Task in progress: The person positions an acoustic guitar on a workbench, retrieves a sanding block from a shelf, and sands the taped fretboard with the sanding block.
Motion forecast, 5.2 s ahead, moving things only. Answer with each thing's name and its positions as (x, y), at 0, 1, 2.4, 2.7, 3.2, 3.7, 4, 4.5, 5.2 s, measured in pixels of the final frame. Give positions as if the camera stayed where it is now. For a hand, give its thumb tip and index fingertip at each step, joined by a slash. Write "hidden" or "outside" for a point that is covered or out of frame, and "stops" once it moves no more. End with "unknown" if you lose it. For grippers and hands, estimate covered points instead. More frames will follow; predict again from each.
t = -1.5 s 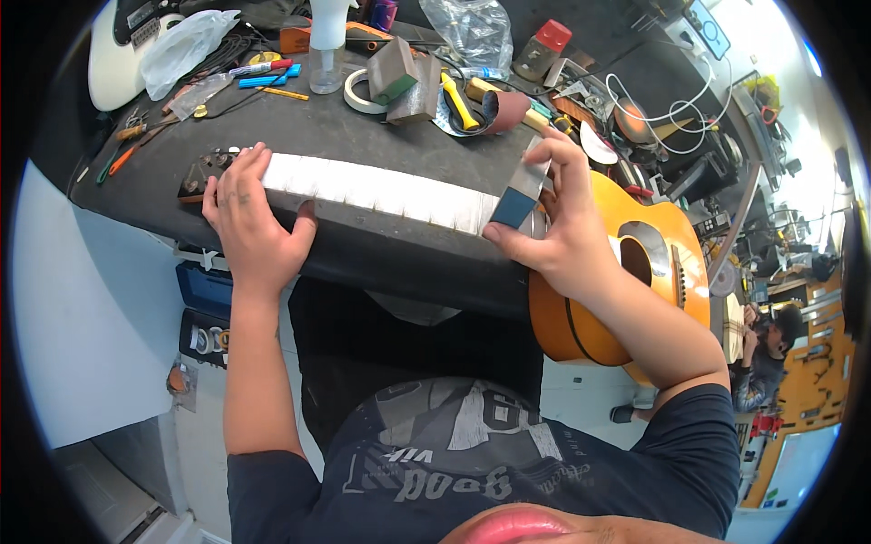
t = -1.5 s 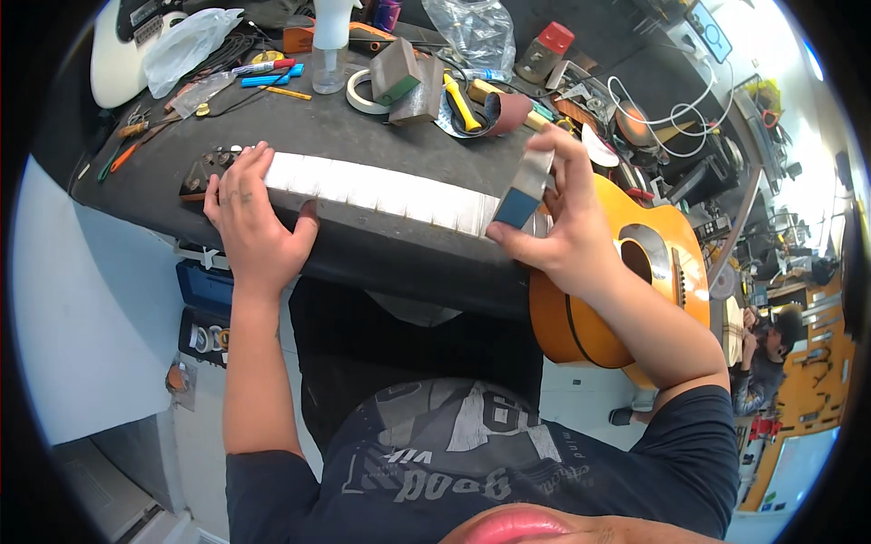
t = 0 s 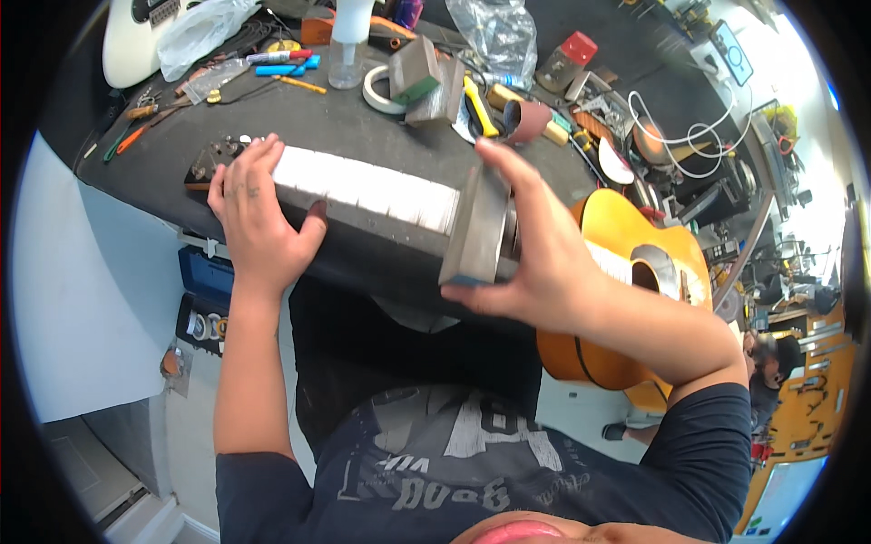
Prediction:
grey sanding block with blue end: (475, 227) (471, 142) (496, 203) (520, 175) (518, 219) (523, 260) (533, 266) (551, 253) (561, 272)
acoustic guitar with taped fretboard: (599, 265) (582, 278) (586, 259) (582, 272) (574, 270) (589, 265) (605, 266) (609, 266) (612, 271)
left hand: (309, 199)/(278, 140) (304, 208)/(275, 148) (287, 205)/(267, 144) (289, 198)/(263, 140) (285, 199)/(260, 143) (291, 203)/(262, 143) (475, 263)/(488, 212) (482, 256)/(488, 210) (479, 255)/(488, 211)
right hand: (455, 285)/(480, 143) (456, 186)/(481, 83) (486, 251)/(507, 121) (506, 227)/(537, 106) (507, 261)/(532, 133) (512, 293)/(538, 168) (520, 305)/(544, 184) (531, 300)/(556, 177) (544, 306)/(570, 199)

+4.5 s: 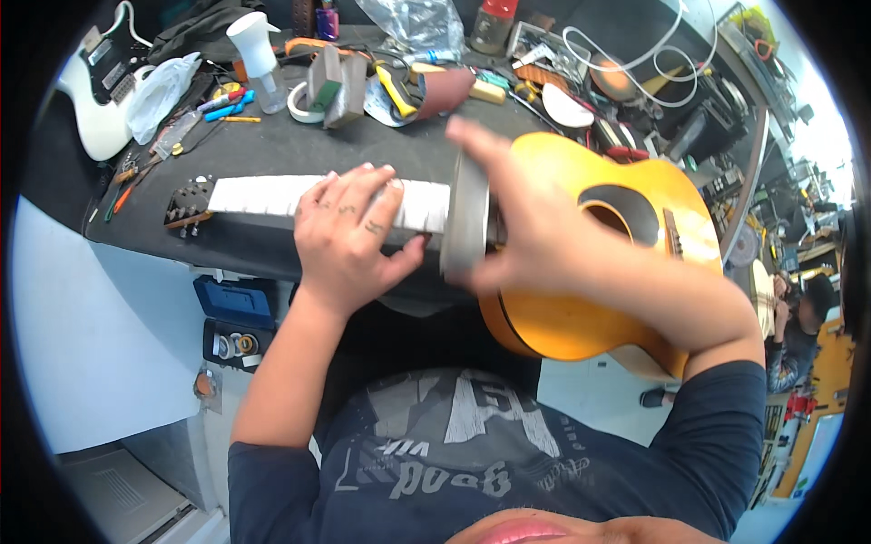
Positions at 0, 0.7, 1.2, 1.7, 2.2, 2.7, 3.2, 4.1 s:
grey sanding block with blue end: (465, 215) (477, 234) (465, 147) (478, 158) (478, 213) (503, 166) (514, 158) (562, 205)
acoustic guitar with taped fretboard: (558, 218) (560, 223) (575, 225) (539, 225) (538, 228) (552, 224) (558, 225) (554, 219)
left hand: (413, 233)/(401, 186) (408, 232)/(399, 187) (470, 230)/(502, 60) (465, 228)/(508, 149) (480, 259)/(521, 181) (500, 225)/(528, 154) (524, 185)/(537, 106) (551, 242)/(592, 173)
right hand: (466, 269)/(443, 134) (478, 274)/(458, 152) (473, 232)/(478, 82) (488, 332)/(568, 241) (497, 309)/(571, 232) (496, 302)/(573, 228) (499, 300)/(586, 232) (503, 294)/(592, 237)

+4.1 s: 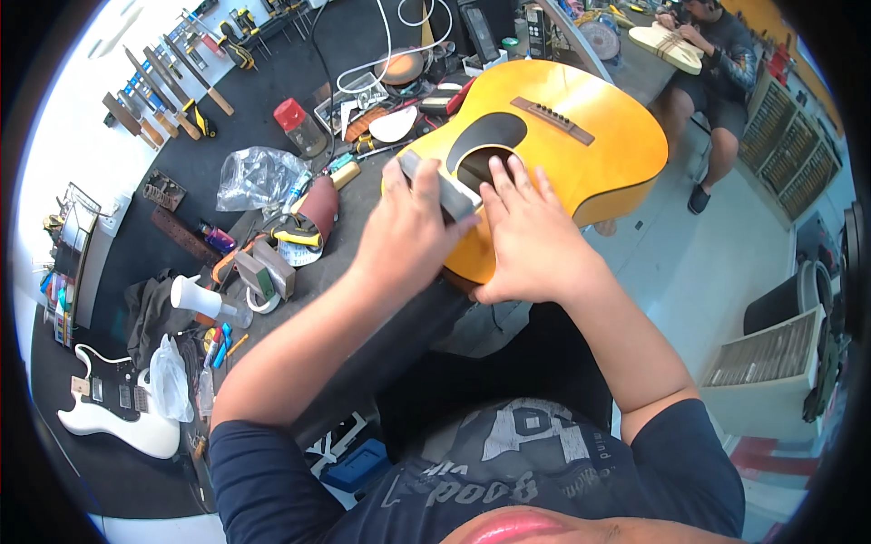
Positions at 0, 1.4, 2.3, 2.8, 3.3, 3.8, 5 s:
grey sanding block with blue end: (442, 188) (371, 126) (226, 292) (234, 282) (95, 450) (172, 464) (152, 495)
grey sanding block with green end: (253, 275) (253, 275) (253, 275) (254, 266) (103, 410) (180, 459) (151, 486)
grey-brown sanding block: (275, 268) (275, 268) (275, 268) (264, 253) (113, 398) (188, 457) (152, 479)
left hand: (467, 213)/(432, 152) (406, 147)/(372, 100) (255, 280)/(232, 234) (293, 282)/(278, 239) (123, 392)/(82, 382) (192, 453)/(165, 442) (155, 496)/(144, 495)
right hand: (483, 273)/(489, 177) (485, 276)/(491, 183) (492, 275)/(497, 176) (495, 275)/(501, 178) (509, 269)/(501, 175) (510, 266)/(504, 170) (524, 252)/(508, 166)

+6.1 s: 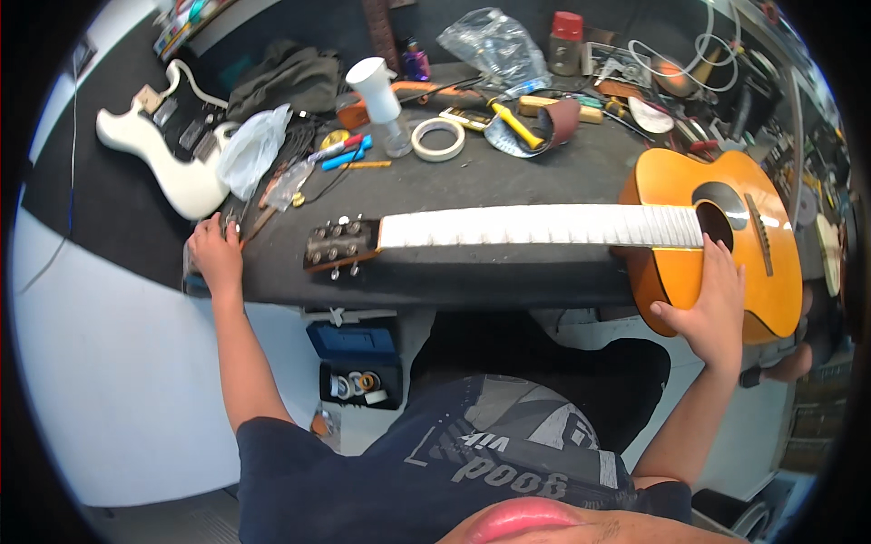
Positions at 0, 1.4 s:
grey sanding block with blue end: (201, 265) (222, 256)
grey sanding block with green end: (207, 258) (230, 246)
grey-brown sanding block: (212, 254) (225, 240)
yellow and black utility knife: (514, 124) (474, 104)
left hand: (226, 220)/(217, 211) (481, 88)/(478, 92)
right hand: (661, 305)/(710, 235) (642, 303)/(702, 238)

